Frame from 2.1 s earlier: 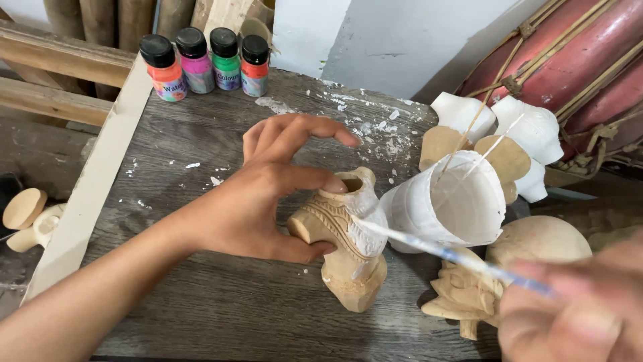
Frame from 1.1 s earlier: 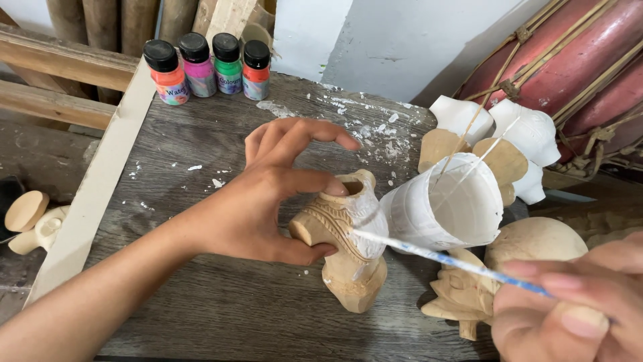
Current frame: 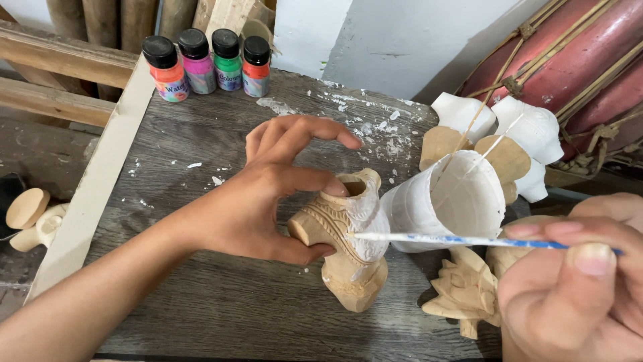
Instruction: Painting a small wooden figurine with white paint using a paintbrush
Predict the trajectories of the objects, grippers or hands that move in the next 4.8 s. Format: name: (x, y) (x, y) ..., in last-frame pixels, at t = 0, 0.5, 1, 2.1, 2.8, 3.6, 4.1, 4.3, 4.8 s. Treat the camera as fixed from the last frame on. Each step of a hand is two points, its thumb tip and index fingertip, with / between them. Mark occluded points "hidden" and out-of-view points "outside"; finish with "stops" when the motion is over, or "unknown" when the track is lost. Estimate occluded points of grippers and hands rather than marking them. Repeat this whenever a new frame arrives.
blue and white paintbrush: (482, 241) (481, 247) (490, 231) (479, 242) (495, 204) (474, 221) (468, 232) (498, 236) (487, 191)
left hand: (329, 254)/(341, 209) (330, 255)/(346, 211) (330, 251)/(344, 207) (327, 247)/(345, 202) (322, 240)/(338, 198) (317, 231)/(340, 189) (311, 227)/(334, 184) (309, 223)/(330, 182) (314, 234)/(334, 193)
right hand: (612, 248)/(557, 236) (613, 257)/(560, 244) (621, 246)/(567, 237) (594, 263)/(554, 242) (611, 217)/(577, 204) (575, 208)/(543, 199) (561, 221)/(535, 210) (637, 240)/(580, 247) (517, 174)/(505, 174)

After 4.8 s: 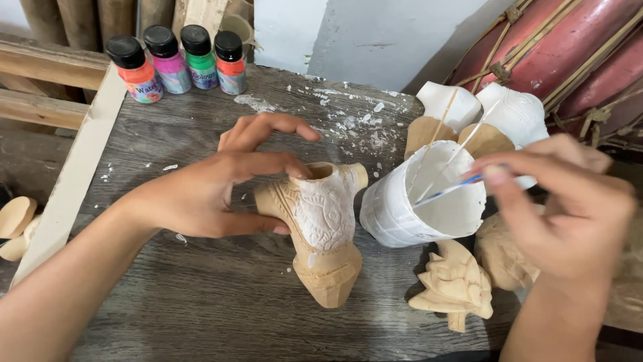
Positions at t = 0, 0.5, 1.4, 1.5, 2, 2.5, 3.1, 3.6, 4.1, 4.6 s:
blue and white paintbrush: (465, 182) (421, 200) (529, 159) (534, 155) (525, 153) (522, 149) (462, 159) (448, 178) (451, 189) (469, 192)
left hand: (287, 234)/(305, 191) (288, 241)/(297, 197) (299, 235)/(316, 183) (300, 233)/(317, 183) (294, 240)/(317, 184) (295, 238)/(322, 181) (294, 244)/(324, 185) (292, 255)/(326, 200) (294, 258)/(328, 207) (296, 258)/(325, 208)
right hand: (494, 163)/(482, 164) (436, 190)/(428, 193) (630, 135)/(604, 143) (632, 133)/(604, 138) (626, 129)/(603, 128) (621, 124)/(601, 123) (564, 118)/(550, 115) (560, 156)/(533, 155) (562, 171)/(534, 168) (592, 192)/(568, 187)

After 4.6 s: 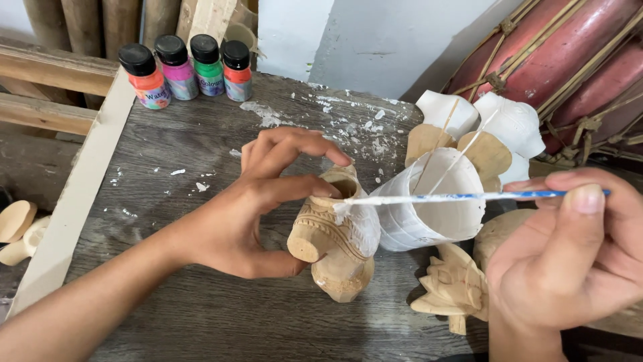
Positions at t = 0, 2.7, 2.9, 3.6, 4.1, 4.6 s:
blue and white paintbrush: (470, 197) (419, 285) (420, 286) (424, 288) (420, 290) (421, 294)
left hand: (305, 260)/(333, 212) (298, 247)/(337, 199) (297, 247)/(338, 199) (299, 243)/(336, 196) stops
right hand: (585, 197)/(562, 192) (516, 297)/(423, 299) unknown

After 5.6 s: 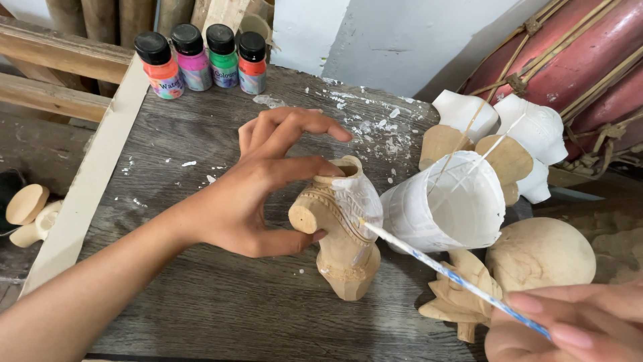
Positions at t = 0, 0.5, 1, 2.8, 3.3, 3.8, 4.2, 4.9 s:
blue and white paintbrush: (462, 283) (457, 280) (459, 280) (460, 286) (461, 287) (461, 287) (455, 296) (447, 294)
right hand: (564, 361)/(564, 331) (541, 295)/(541, 313) (557, 334)/(556, 325) (536, 310)/(553, 321) (523, 321)/(542, 325) (513, 310)/(536, 319) (506, 313)/(535, 323) (509, 316)/(519, 303)

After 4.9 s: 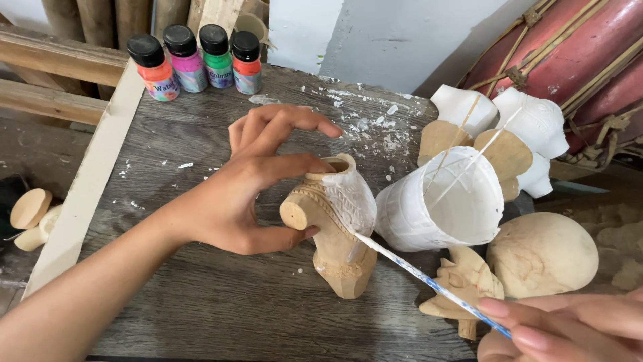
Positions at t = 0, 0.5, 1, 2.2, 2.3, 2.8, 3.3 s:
blue and white paintbrush: (447, 294) (458, 291) (468, 273) (479, 284) (494, 284) (512, 260) (530, 236)
left hand: (308, 234)/(332, 184) (310, 226)/(330, 181) (309, 224)/(335, 179) (308, 237)/(332, 197) (308, 243)/(335, 198) (302, 245)/(341, 203) (283, 230)/(321, 201)
right hand: (510, 315)/(520, 302) (519, 309)/(533, 312) (584, 307)/(554, 298) (615, 312)/(570, 298) (642, 342)/(585, 302) unknown

